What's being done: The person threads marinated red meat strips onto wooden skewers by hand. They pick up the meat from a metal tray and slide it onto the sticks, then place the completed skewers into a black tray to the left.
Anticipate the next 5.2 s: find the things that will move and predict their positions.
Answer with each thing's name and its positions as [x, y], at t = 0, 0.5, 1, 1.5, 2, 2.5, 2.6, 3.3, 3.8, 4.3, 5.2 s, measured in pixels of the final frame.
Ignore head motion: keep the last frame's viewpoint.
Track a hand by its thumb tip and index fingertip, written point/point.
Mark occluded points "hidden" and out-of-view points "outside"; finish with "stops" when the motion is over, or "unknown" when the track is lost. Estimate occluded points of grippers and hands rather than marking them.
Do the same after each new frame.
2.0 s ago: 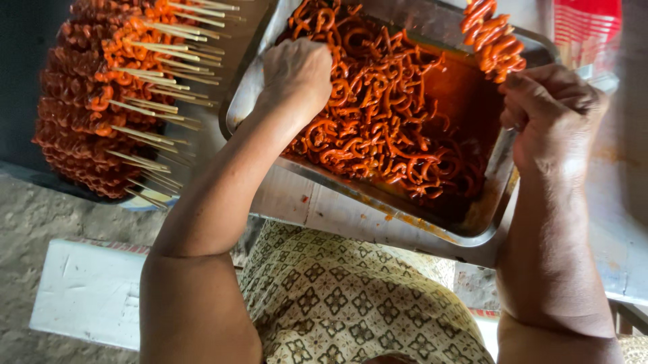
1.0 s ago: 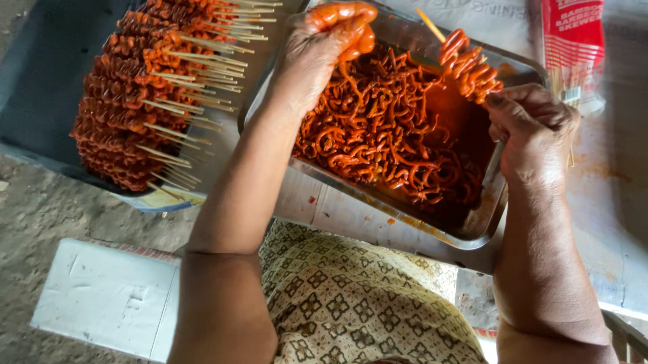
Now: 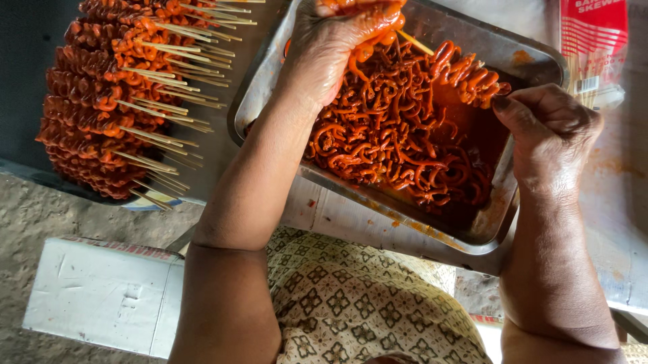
wooden skewer with red meat: [466, 76] [462, 75] [456, 68] [457, 67] [475, 64] [467, 68] [467, 68] [471, 60] [472, 69] [466, 69] [452, 67]
marinated red meat strip: [369, 45] [378, 49] [392, 40] [406, 39] [418, 31] [412, 30] [413, 29] [428, 19] [415, 38] [410, 34] [415, 36]
left hand: [389, 11]/[393, 0] [396, 14]/[400, 10] [394, 14]/[401, 2] [408, 23]/[417, 19] [396, 32]/[399, 19] [391, 24]/[397, 11] [389, 24]/[394, 12] [400, 40]/[412, 21] [394, 26]/[398, 16] [394, 22]/[398, 10] [409, 27]/[415, 19]
right hand: [507, 99]/[507, 102] [503, 102]/[504, 101] [486, 99]/[491, 104] [486, 102]/[490, 104] [513, 97]/[514, 99] [508, 98]/[517, 95] [507, 96]/[513, 97] [502, 94]/[512, 97] [513, 96]/[526, 94] [506, 96]/[517, 100] [481, 100]/[485, 97]

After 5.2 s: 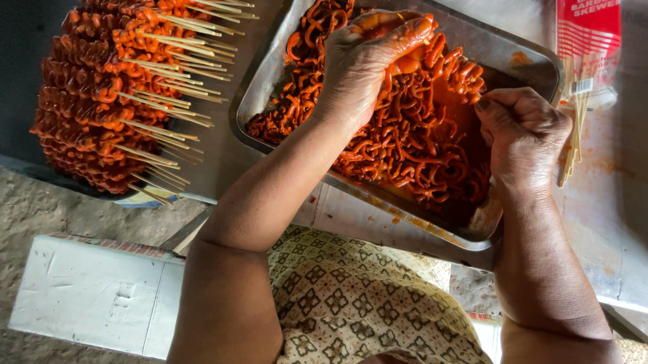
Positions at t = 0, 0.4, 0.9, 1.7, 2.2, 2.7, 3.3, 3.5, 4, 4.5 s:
wooden skewer with red meat: [454, 69] [476, 59] [467, 67] [453, 68] [480, 63] [472, 70] [466, 69] [460, 69] [460, 65] [468, 65]
marinated red meat strip: [421, 36] [437, 23] [422, 37] [419, 30] [437, 28] [422, 35] [420, 35] [420, 33] [422, 28] [426, 37]
left hand: [415, 28]/[420, 20] [400, 38]/[407, 26] [390, 23]/[394, 12] [405, 31]/[409, 16] [394, 31]/[399, 20] [389, 20]/[395, 12] [403, 29]/[405, 19] [398, 26]/[403, 14] [403, 30]/[411, 17] [403, 31]/[405, 24]
right hand: [481, 101]/[485, 99] [508, 97]/[506, 98] [511, 95]/[515, 94] [489, 102]/[491, 105] [516, 101]/[519, 95] [520, 94]/[523, 95] [514, 96]/[512, 104] [499, 100]/[497, 104] [494, 102]/[500, 108] [512, 100]/[519, 95]

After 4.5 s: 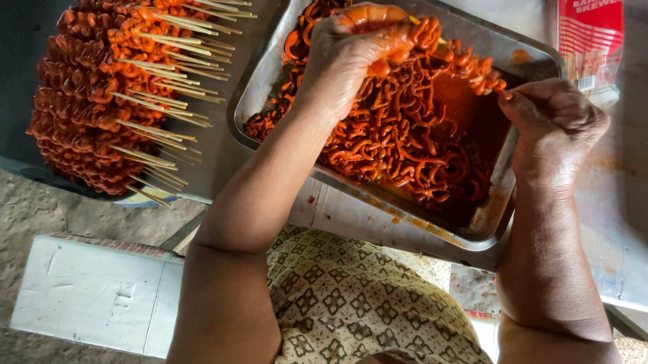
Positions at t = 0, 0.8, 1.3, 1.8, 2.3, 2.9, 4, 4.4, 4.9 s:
marinated red meat strip: [424, 35] [415, 35] [419, 27] [435, 17] [422, 30] [444, 14] [418, 33] [416, 33] [430, 22]
left hand: [401, 30]/[404, 22] [390, 15]/[395, 4] [400, 21]/[407, 6] [417, 46]/[419, 15] [396, 26]/[400, 4] [418, 77]/[430, 50] [393, 26]/[395, 12] [393, 22]/[396, 8] [411, 26]/[421, 15]
right hand: [512, 99]/[518, 94] [501, 93]/[509, 98] [490, 104]/[496, 106] [495, 99]/[509, 98] [497, 105]/[504, 104] [499, 101]/[509, 101] [493, 106]/[504, 105] [491, 108]/[501, 109] [486, 107]/[498, 108]

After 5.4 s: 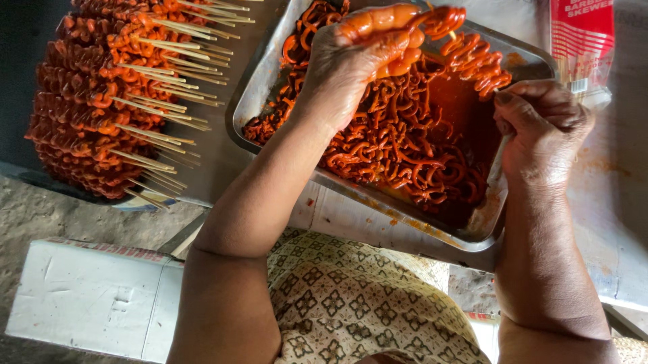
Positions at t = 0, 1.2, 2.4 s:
wooden skewer with red meat: [473, 60] [449, 71] [448, 78]
marinated red meat strip: [441, 21] [416, 35] [426, 46]
left hand: [400, 32]/[408, 12] [393, 27]/[396, 3] [425, 58]/[428, 45]
right hand: [504, 104]/[508, 105] [482, 108]/[483, 106] [478, 108]/[483, 112]

